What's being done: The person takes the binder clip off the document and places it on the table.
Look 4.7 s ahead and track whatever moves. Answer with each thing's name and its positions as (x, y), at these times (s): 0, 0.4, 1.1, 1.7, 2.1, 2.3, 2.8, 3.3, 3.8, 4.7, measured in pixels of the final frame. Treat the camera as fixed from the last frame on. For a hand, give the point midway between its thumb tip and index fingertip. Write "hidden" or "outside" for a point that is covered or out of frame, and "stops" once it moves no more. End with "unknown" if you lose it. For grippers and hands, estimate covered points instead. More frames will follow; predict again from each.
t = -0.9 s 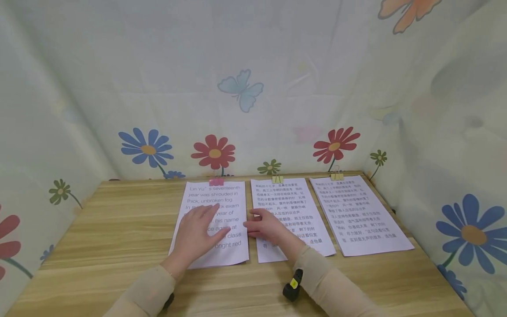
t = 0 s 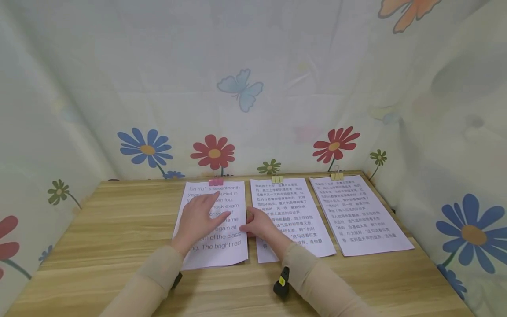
pink binder clip: (215, 182) (215, 182) (215, 175) (215, 169) (212, 156) (210, 153) (208, 151) (205, 150) (204, 149) (206, 145)
English text document: (212, 222) (212, 222) (211, 225) (215, 214) (215, 209) stops
left hand: (221, 201) (223, 194) (218, 185) (200, 166) (191, 151) (191, 144) (195, 139) (196, 135) (199, 134) (201, 129)
right hand: (240, 216) (239, 215) (239, 215) (245, 212) (248, 208) (249, 207) (251, 206) stops

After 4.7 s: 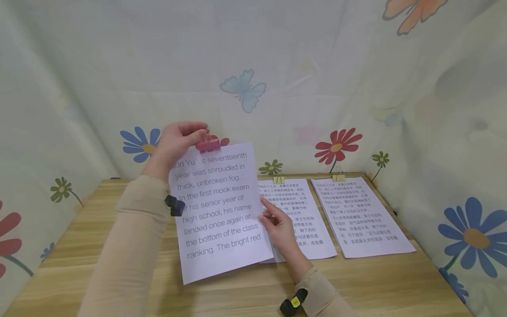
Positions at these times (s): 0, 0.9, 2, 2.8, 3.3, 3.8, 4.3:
pink binder clip: (208, 145) (193, 158) (157, 193) (135, 218) (126, 229) (120, 233) (114, 239)
English text document: (219, 210) (226, 204) (224, 206) (217, 214) (213, 218) (211, 220) (209, 221)
left hand: (203, 129) (184, 147) (148, 183) (130, 205) (120, 214) (114, 220) (102, 212)
right hand: (256, 207) (259, 206) (257, 208) (250, 212) (246, 214) (245, 215) (242, 216)

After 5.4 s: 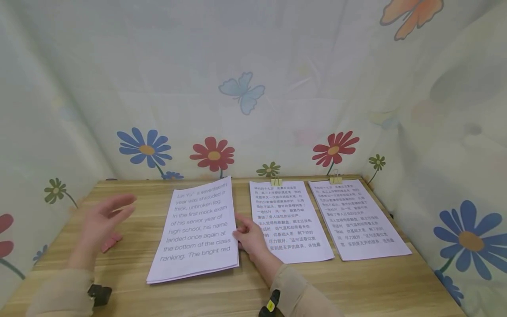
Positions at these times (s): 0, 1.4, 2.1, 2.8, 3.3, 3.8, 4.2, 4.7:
left hand: (133, 201) (186, 215) (205, 221) (219, 226) (225, 226) (234, 226) (241, 223) (253, 222)
right hand: (230, 223) (240, 220) (279, 210) (310, 210) (314, 214) (312, 216) (310, 220) (309, 221)

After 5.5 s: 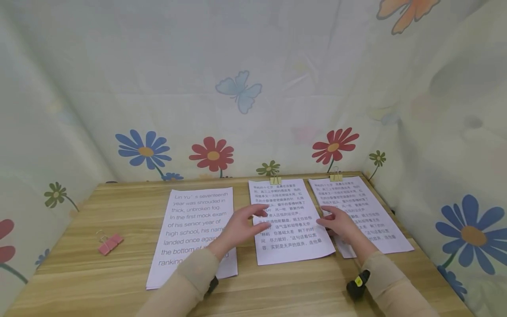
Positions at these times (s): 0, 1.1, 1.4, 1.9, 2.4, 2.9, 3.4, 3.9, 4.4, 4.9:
yellow binder clip: (276, 180) (274, 180) (273, 178) (269, 171) (268, 168) (263, 170) (259, 173) (258, 174) (256, 169) (248, 155)
left hand: (265, 214) (271, 200) (269, 191) (260, 173) (251, 159) (251, 160) (254, 159) (254, 162) (249, 157) (237, 148)

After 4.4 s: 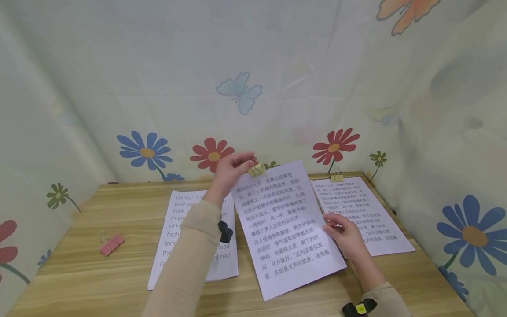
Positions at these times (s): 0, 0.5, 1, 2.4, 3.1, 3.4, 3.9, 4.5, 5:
yellow binder clip: (257, 170) (249, 157) (245, 175) (177, 208) (143, 215) (139, 222) (138, 229) (138, 233) (137, 237)
Chinese text document: (285, 227) (291, 217) stops
left hand: (249, 158) (238, 149) (236, 166) (171, 197) (139, 204) (136, 209) (137, 216) (138, 221) (137, 222)

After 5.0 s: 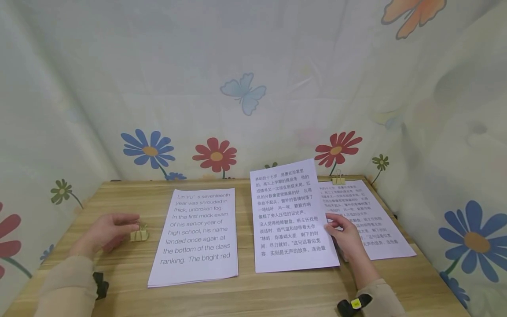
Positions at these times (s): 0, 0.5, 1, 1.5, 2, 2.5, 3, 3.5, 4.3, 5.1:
Chinese text document: (290, 216) (288, 217) (283, 221) (280, 223) (279, 225) (279, 228) stops
left hand: (138, 220) (140, 207) (148, 206) (159, 208) (175, 213) (189, 216) (198, 216) (209, 218) (225, 229) (229, 233)
right hand: (319, 219) (316, 219) (311, 220) (307, 221) (306, 222) (306, 224) (306, 223) (311, 213) (340, 208) (363, 214)

